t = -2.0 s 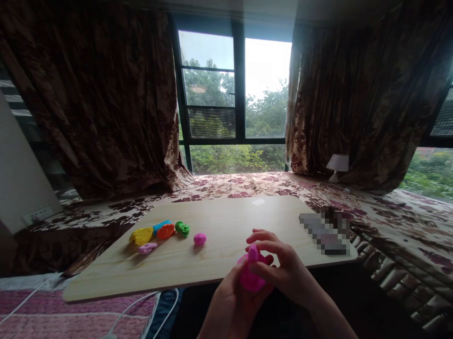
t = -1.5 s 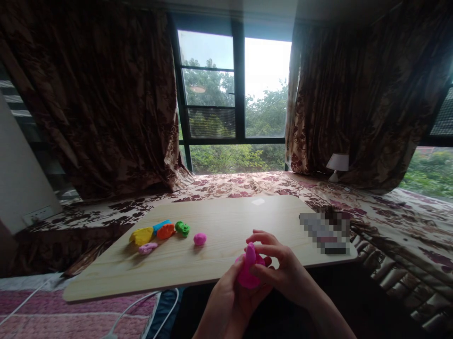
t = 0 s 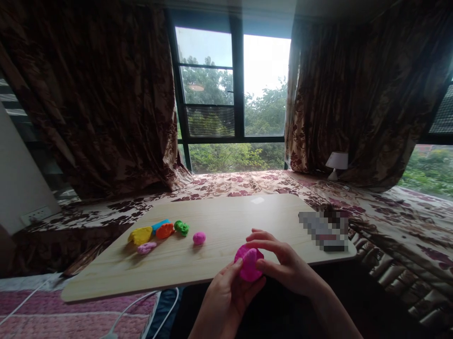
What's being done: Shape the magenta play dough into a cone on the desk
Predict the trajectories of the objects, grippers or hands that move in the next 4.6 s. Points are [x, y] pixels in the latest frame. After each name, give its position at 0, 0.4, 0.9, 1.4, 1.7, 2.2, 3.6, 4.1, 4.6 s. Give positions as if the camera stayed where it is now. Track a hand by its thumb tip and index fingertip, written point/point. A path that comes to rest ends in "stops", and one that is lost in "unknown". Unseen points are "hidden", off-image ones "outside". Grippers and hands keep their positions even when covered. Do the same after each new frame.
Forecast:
right hand: [257, 263]/[248, 248] [251, 265]/[246, 262] [250, 267]/[244, 261] [250, 263]/[242, 254] [250, 263]/[244, 255] [251, 254]/[246, 249] [249, 270]/[243, 261] [249, 271]/[245, 265] [251, 265]/[246, 260]

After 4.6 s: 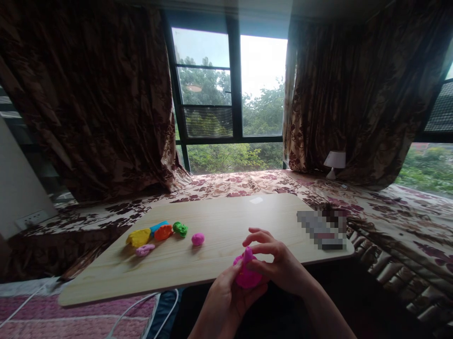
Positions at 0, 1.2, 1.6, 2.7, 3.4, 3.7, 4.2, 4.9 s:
left hand: [246, 258]/[253, 253] [247, 255]/[253, 253] [245, 255]/[251, 251] [241, 256]/[245, 248] [245, 259]/[250, 251] [245, 259]/[247, 247] [245, 257]/[251, 251] [245, 257]/[257, 260]
right hand: [248, 265]/[243, 260] [248, 260]/[239, 247] [247, 261]/[238, 252] [242, 265]/[234, 245] [242, 265]/[234, 257] [243, 263]/[235, 254] [244, 266]/[237, 250] [249, 274]/[242, 266]

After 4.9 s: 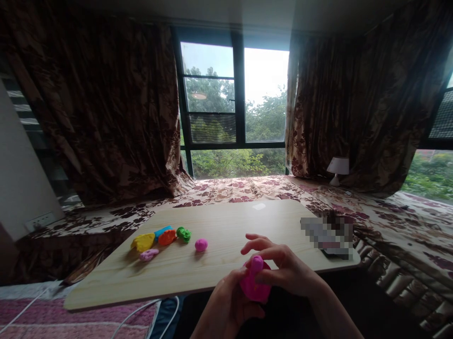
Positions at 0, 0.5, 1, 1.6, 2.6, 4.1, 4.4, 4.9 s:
magenta play dough cone with flat round base: [256, 280] [252, 271] [248, 265] [254, 268] [252, 267] [251, 264] [250, 268] [253, 273]
left hand: [250, 264]/[262, 267] [253, 268]/[258, 261] [255, 269]/[247, 252] [246, 264]/[259, 264] [252, 266]/[252, 261] [248, 266]/[253, 264] [247, 263]/[253, 266] [249, 267]/[254, 273]
right hand: [255, 281]/[248, 273] [251, 270]/[244, 265] [252, 265]/[244, 256] [255, 269]/[248, 264] [254, 273]/[249, 255] [254, 264]/[248, 260] [252, 268]/[247, 266] [251, 270]/[247, 269]

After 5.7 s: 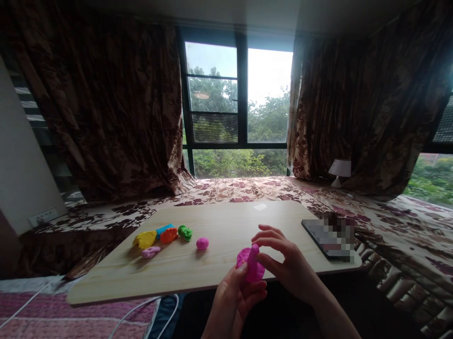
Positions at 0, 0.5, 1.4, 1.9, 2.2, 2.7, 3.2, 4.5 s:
magenta play dough cone with flat round base: [251, 265] [252, 266] [250, 269] [248, 267] [248, 267] [246, 263] [244, 265] [240, 262]
left hand: [250, 262]/[254, 260] [254, 265]/[253, 255] [245, 264]/[250, 260] [244, 263]/[248, 257] [239, 259]/[246, 255] [240, 264]/[244, 256] [239, 262]/[244, 254] [233, 257]/[240, 249]
right hand: [258, 254]/[252, 249] [255, 254]/[250, 253] [252, 266]/[247, 262] [250, 269]/[246, 265] [251, 266]/[245, 263] [247, 261]/[243, 261] [246, 263]/[242, 262] [242, 258]/[239, 260]

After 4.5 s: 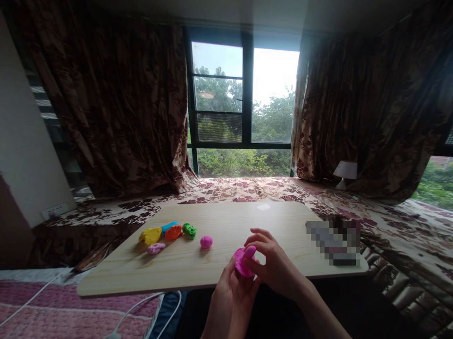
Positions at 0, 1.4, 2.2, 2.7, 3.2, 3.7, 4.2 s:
magenta play dough cone with flat round base: [246, 262] [228, 260] [230, 264] [237, 278] [238, 280] [240, 281] [246, 265]
left hand: [239, 256]/[246, 248] [230, 258]/[231, 254] [230, 257]/[234, 261] [236, 264]/[240, 271] [239, 262]/[243, 271] [238, 260]/[245, 260] [239, 256]/[245, 257]
right hand: [248, 258]/[245, 260] [233, 251]/[228, 243] [233, 255]/[226, 246] [236, 261]/[229, 257] [239, 260]/[229, 258] [239, 262]/[227, 258] [245, 243]/[238, 248]

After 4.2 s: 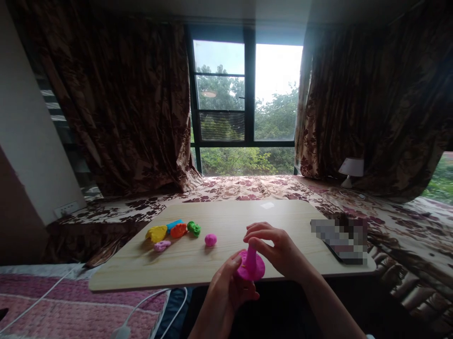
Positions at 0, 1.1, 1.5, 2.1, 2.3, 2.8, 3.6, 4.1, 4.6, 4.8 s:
left hand: [244, 254]/[250, 255] [256, 264]/[256, 264] [251, 261]/[255, 266] [242, 256]/[251, 267] [242, 256]/[251, 262] [248, 258]/[252, 260] [245, 259]/[246, 255] [247, 260]/[250, 262] [249, 259]/[252, 264] [244, 253]/[245, 258]
right hand: [251, 241]/[243, 246] [250, 247]/[246, 244] [251, 253]/[246, 254] [252, 262]/[245, 251] [252, 262]/[247, 255] [252, 259]/[247, 255] [257, 254]/[253, 255] [256, 260]/[254, 261] stops

